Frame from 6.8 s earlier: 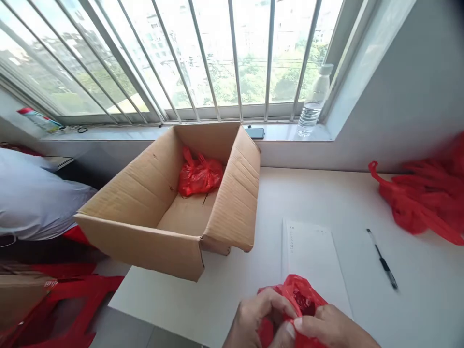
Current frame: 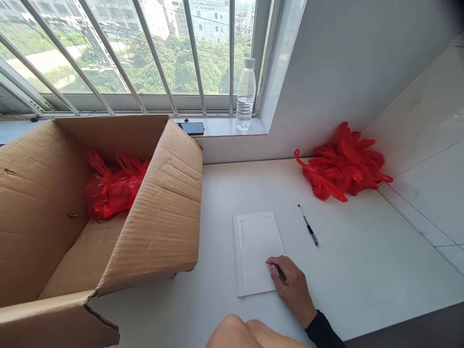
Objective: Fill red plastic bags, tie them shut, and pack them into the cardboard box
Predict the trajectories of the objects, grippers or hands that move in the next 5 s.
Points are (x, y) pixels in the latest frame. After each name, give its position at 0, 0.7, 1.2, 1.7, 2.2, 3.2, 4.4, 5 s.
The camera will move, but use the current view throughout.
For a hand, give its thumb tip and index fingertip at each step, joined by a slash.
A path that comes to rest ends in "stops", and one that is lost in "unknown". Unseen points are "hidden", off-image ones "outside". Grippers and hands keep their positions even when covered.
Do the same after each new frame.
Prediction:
red plastic bag: (321, 181) (321, 181) (321, 181) (321, 181) (321, 181) (321, 181) (315, 167) (283, 248)

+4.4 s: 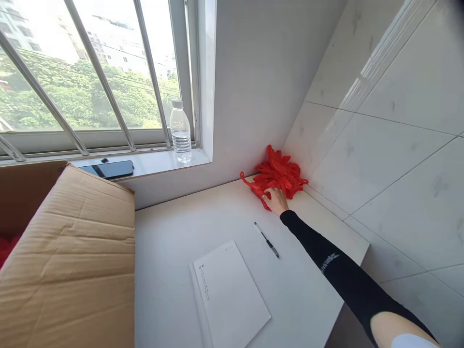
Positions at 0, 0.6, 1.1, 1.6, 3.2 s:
red plastic bag: (261, 190) (245, 310) outside outside outside
right hand: (262, 193)/(265, 190) (263, 286)/(258, 284) outside outside outside/(254, 347)

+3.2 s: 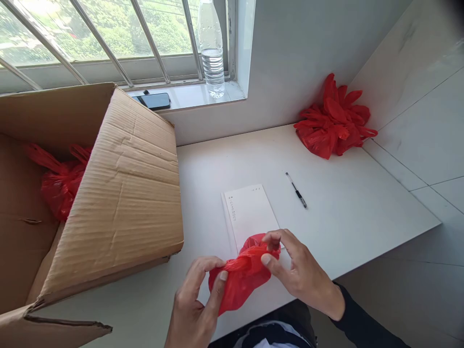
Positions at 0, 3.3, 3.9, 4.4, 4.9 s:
red plastic bag: (243, 274) (239, 291) (235, 298) (238, 295) (238, 294)
left hand: (228, 272)/(229, 266) (219, 317)/(225, 304) (202, 300)/(212, 289) (203, 299)/(215, 290) (202, 298)/(212, 287)

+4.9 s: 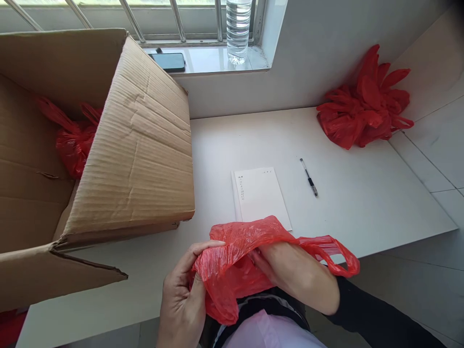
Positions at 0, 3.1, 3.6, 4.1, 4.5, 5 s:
red plastic bag: (243, 261) hidden (246, 231) (239, 243) (237, 239) (238, 242)

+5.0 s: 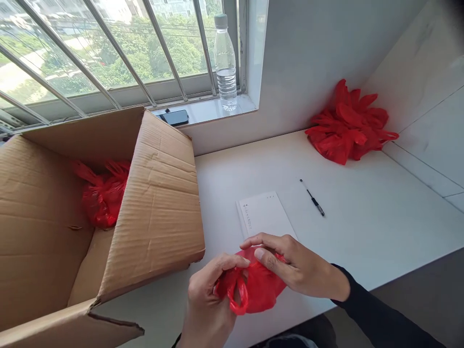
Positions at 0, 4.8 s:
right hand: (256, 253)/(239, 250) (348, 216)/(330, 201)

